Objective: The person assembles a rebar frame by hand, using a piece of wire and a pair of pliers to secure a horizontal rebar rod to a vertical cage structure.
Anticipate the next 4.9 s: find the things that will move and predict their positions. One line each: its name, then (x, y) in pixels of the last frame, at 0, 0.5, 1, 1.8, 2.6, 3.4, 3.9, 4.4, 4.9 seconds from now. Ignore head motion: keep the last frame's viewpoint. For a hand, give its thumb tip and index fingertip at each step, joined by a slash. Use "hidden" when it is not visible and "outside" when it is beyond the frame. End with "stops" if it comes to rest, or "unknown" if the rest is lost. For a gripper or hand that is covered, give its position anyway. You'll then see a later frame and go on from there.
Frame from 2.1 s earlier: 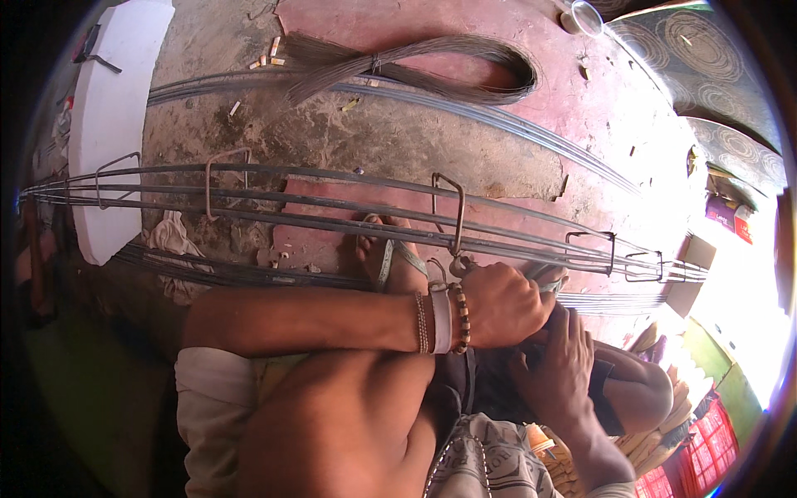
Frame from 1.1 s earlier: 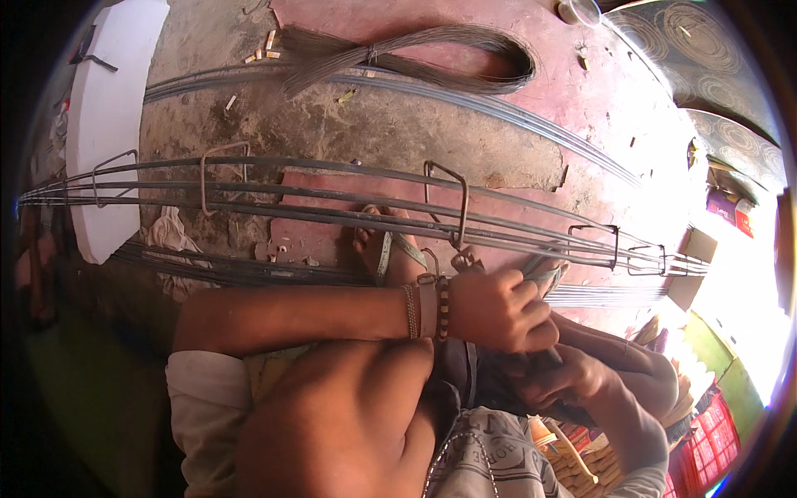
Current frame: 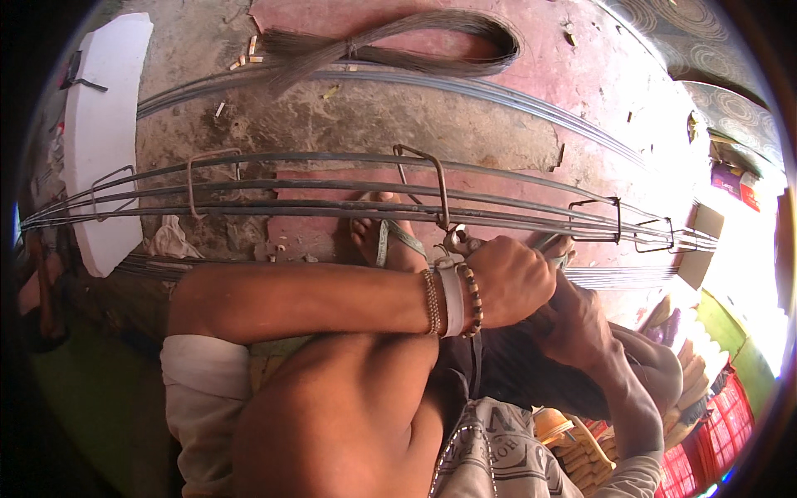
steel pincer pliers with red-banded dark handles: (498, 274) (541, 314) (488, 299) (479, 309) hidden (460, 260) stops
short piece of thin tie wire: hidden hidden hidden hidden hidden (494, 293) (553, 241) (506, 221) (463, 175)
left hand: (525, 285)/(519, 277) (506, 301)/(512, 288) (512, 312)/(511, 309) (498, 317)/(488, 308) (507, 297)/(526, 277) (466, 166)/(448, 157) (457, 165)/(444, 164) (454, 170)/(418, 157) (448, 168)/(424, 166)
right hand: (536, 319)/(541, 279) (530, 325)/(541, 286) (499, 373)/(495, 351) (515, 374)/(477, 357) (517, 302)/(524, 293) (521, 305)/(524, 297) (566, 249)/(551, 262) (524, 238)/(526, 247) (471, 189)/(482, 189)

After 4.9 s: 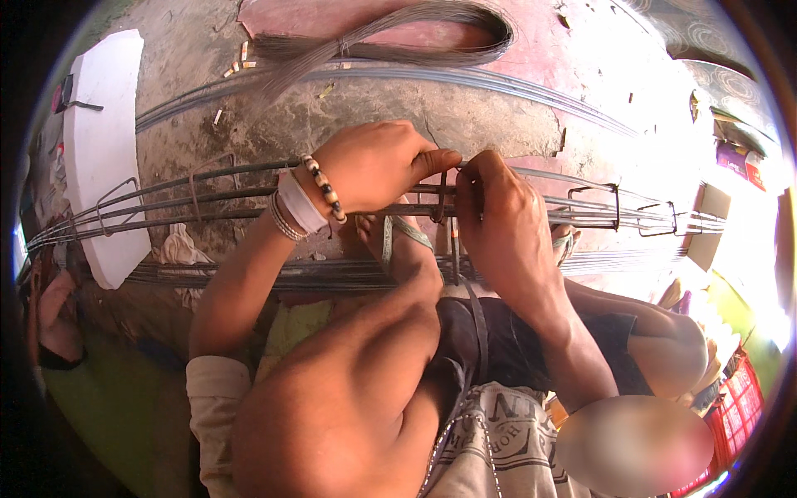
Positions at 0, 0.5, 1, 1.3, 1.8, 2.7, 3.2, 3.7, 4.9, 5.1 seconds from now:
short piece of thin tie wire: (461, 168) (449, 162) (454, 185) (455, 188) (451, 165) (447, 163) (445, 149) (445, 149) (468, 177) (466, 178)
left hand: (445, 161)/(421, 160) (452, 161)/(446, 147) (459, 127)/(449, 156) (430, 180)/(411, 180) (413, 152)/(412, 141) (425, 149)/(414, 162) (448, 136)/(435, 130) (450, 137)/(439, 136) (461, 139)/(449, 133) (462, 139)/(452, 132)
right hand: (469, 182)/(480, 181) (441, 196)/(449, 199) (444, 191)/(464, 187) (449, 188)/(470, 182) (451, 186)/(467, 180) (436, 160)/(470, 170) (434, 170)/(448, 171) (440, 168)/(454, 174) (506, 215)/(505, 202) (503, 237)/(498, 223)

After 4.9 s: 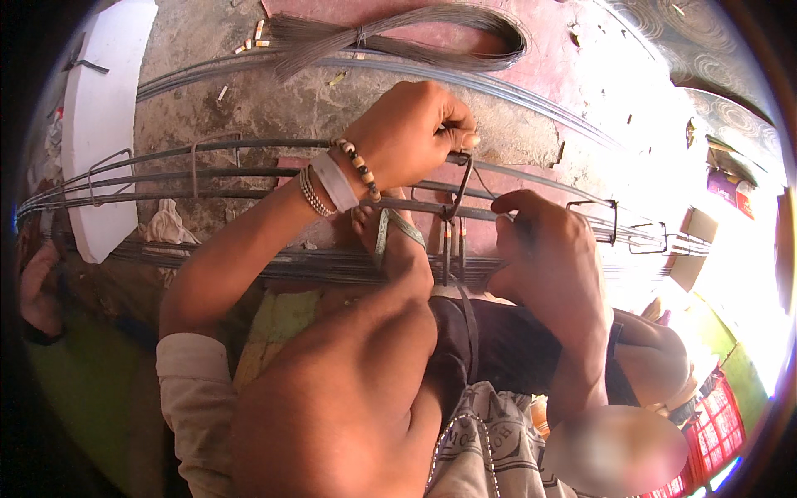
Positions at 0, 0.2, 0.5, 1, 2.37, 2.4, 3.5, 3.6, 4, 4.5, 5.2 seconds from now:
steel pincer pliers with red-banded dark handles: (453, 247) (453, 247) (453, 247) (453, 247) (449, 254) (449, 251) (550, 90) (538, 90) (520, 71) (511, 73) (513, 75)
short piece of thin tie wire: (479, 177) (478, 178) (475, 159) (468, 106) (469, 150) (469, 150) (478, 115) (482, 114) (470, 140) (474, 145) (478, 137)
left hand: (476, 140)/(464, 133) (477, 140)/(467, 133) (481, 140)/(471, 131) (473, 150)/(477, 142) (470, 137)/(456, 123) (472, 137)/(457, 122) (491, 107)/(481, 68) (499, 106)/(490, 64) (511, 88)/(491, 49) (520, 89)/(511, 57) (555, 65)/(541, 73)
right hand: (514, 217)/(514, 205) (509, 238)/(505, 225) (527, 175)/(520, 157) (466, 67)/(452, 51) (469, 266)/(449, 240) (470, 269)/(454, 239) (584, 59)/(549, 8) (568, 51)/(532, 15) (545, 13)/(517, 6) (532, 3)/(511, 1) outside

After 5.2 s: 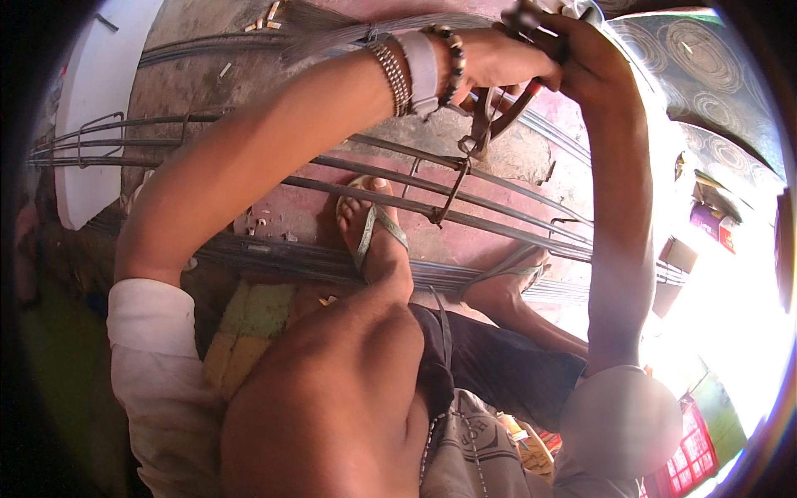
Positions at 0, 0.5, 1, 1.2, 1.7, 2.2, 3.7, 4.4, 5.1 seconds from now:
steel pincer pliers with red-banded dark handles: (511, 87) (498, 80) (505, 88) (498, 84) (503, 74) (559, 60) (575, 159) (559, 170) (582, 166)
left hand: (554, 81)/(540, 88) (554, 81)/(536, 80) (557, 89)/(545, 96) (550, 79)/(539, 91) (564, 91)/(546, 93) (557, 96)/(534, 78) (560, 181)/(535, 163) (570, 223)/(540, 194) (557, 179)/(545, 157)
right hand: (532, 8)/(510, 7) outside (537, 7)/(506, 7) outside/(503, 1) outside outside (654, 175)/(622, 157) (684, 217)/(660, 179) (667, 164)/(636, 151)

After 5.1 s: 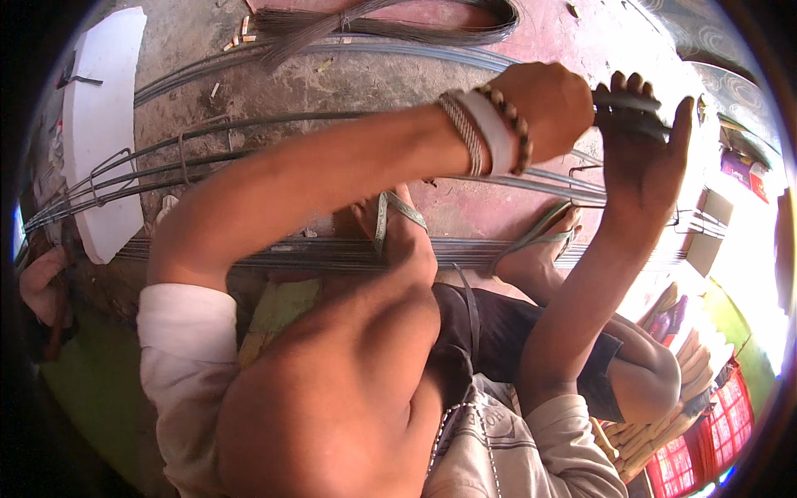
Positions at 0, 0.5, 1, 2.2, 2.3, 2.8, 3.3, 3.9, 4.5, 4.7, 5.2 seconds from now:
steel pincer pliers with red-banded dark handles: (592, 112) (567, 88) (566, 43) (499, 38) (510, 45) hidden hidden (463, 47) stops
short piece of thin tie wire: hidden hidden hidden hidden hidden outside outside (364, 35) (260, 171) (228, 144) (199, 141)
left hand: (569, 132)/(551, 110) (603, 139)/(577, 137) (585, 58)/(557, 42) outside outside outside/(450, 8) (447, 4)/(393, 1) (318, 67)/(285, 95) (170, 89)/(176, 111) (181, 101)/(191, 119) (184, 120)/(185, 114)

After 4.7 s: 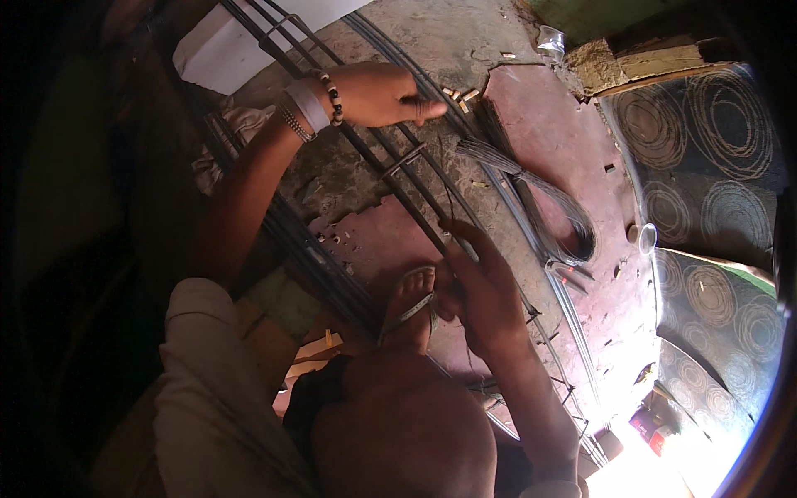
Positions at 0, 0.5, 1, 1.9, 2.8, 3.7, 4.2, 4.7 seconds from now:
short piece of thin tie wire: (448, 199) (431, 166) (427, 160) (425, 155) (417, 152) (426, 151) (433, 148) (430, 141)
left hand: (439, 116)/(405, 118) (442, 141)/(441, 133) (433, 147)/(443, 148) (420, 139)/(448, 117) (404, 149)/(417, 139) (429, 135)/(416, 122) (451, 129)/(439, 126) (448, 118)/(440, 118)
right hand: (453, 244)/(445, 231) (421, 198)/(416, 182) (427, 198)/(424, 171) (427, 195)/(420, 168) (421, 213)/(416, 179) (426, 229)/(439, 181) (433, 196)/(432, 172) (442, 186)/(430, 169)

